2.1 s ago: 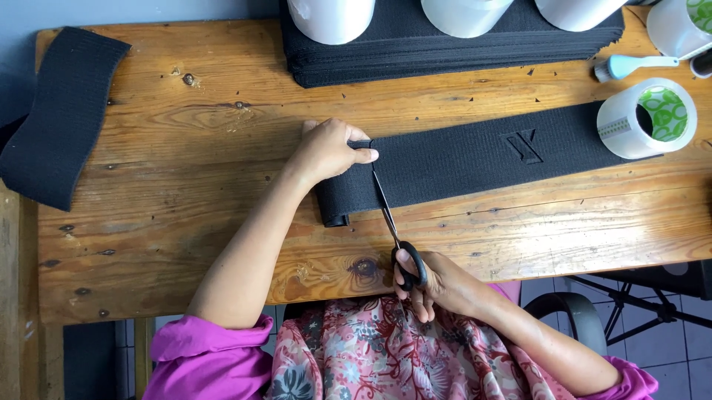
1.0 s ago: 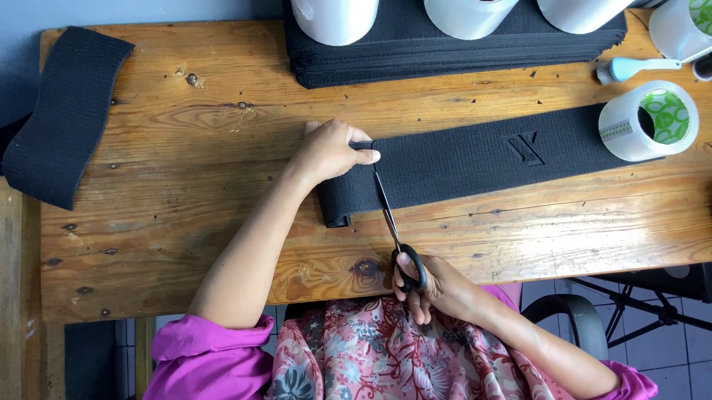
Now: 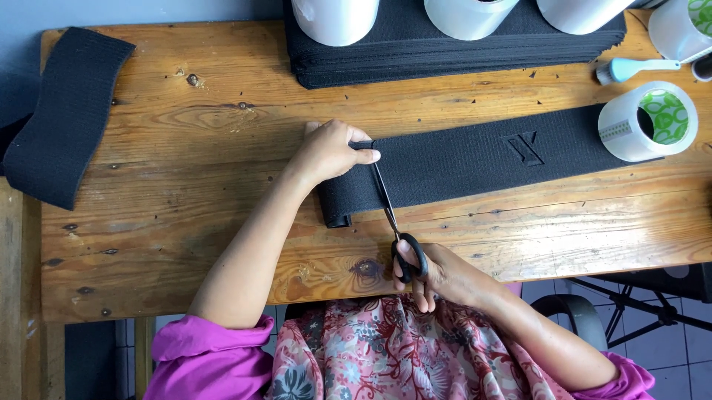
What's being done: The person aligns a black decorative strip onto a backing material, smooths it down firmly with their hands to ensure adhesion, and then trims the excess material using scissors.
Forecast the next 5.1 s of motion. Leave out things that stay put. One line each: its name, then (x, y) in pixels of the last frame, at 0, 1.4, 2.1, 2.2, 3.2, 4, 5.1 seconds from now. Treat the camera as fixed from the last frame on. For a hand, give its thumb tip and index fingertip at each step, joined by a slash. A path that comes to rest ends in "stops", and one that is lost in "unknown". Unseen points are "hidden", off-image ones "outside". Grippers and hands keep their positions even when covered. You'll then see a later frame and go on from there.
left hand: (372, 157)/(371, 147) (373, 151)/(371, 146) (373, 154)/(373, 146) (374, 155)/(372, 146) (371, 141)/(373, 143) stops

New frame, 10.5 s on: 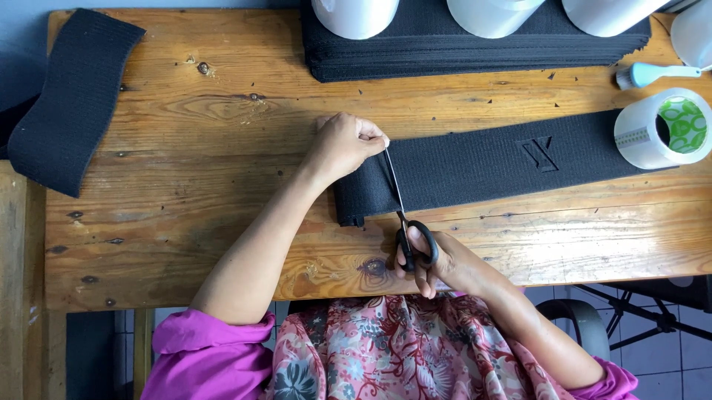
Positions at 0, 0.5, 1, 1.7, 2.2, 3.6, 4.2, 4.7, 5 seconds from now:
right hand: (404, 224)/(401, 266) (406, 221)/(400, 263) (404, 224)/(398, 265) (421, 232)/(401, 274) (416, 223)/(387, 263) (409, 234)/(403, 269) stops

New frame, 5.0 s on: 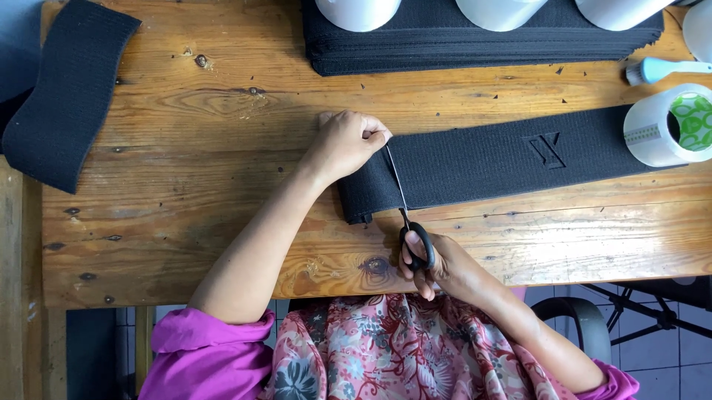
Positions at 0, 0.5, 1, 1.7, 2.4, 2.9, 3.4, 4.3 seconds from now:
left hand: (385, 136)/(391, 141) (371, 141)/(368, 149) (376, 150)/(384, 144) (390, 134)/(387, 142) (390, 135)/(392, 138) (389, 137)/(391, 140) (389, 137)/(392, 141) (367, 156)/(382, 124)

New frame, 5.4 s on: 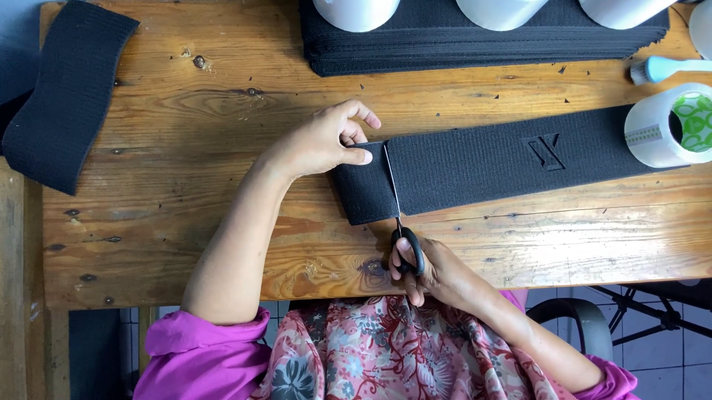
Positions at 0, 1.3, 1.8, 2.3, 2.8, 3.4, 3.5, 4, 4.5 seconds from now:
black-handled scissors: (398, 222) (396, 216) (396, 216) (396, 216) (397, 216) (397, 215) (397, 215) (396, 214) (396, 205)
left hand: (365, 159)/(376, 128) (364, 162)/(376, 143) stops
right hand: (397, 237)/(395, 267) (394, 228)/(391, 261) (392, 228)/(389, 261) (393, 228)/(389, 262) (395, 228)/(391, 261) (393, 229)/(391, 262) (393, 229)/(392, 260) (391, 228)/(386, 259) (389, 218)/(383, 251)

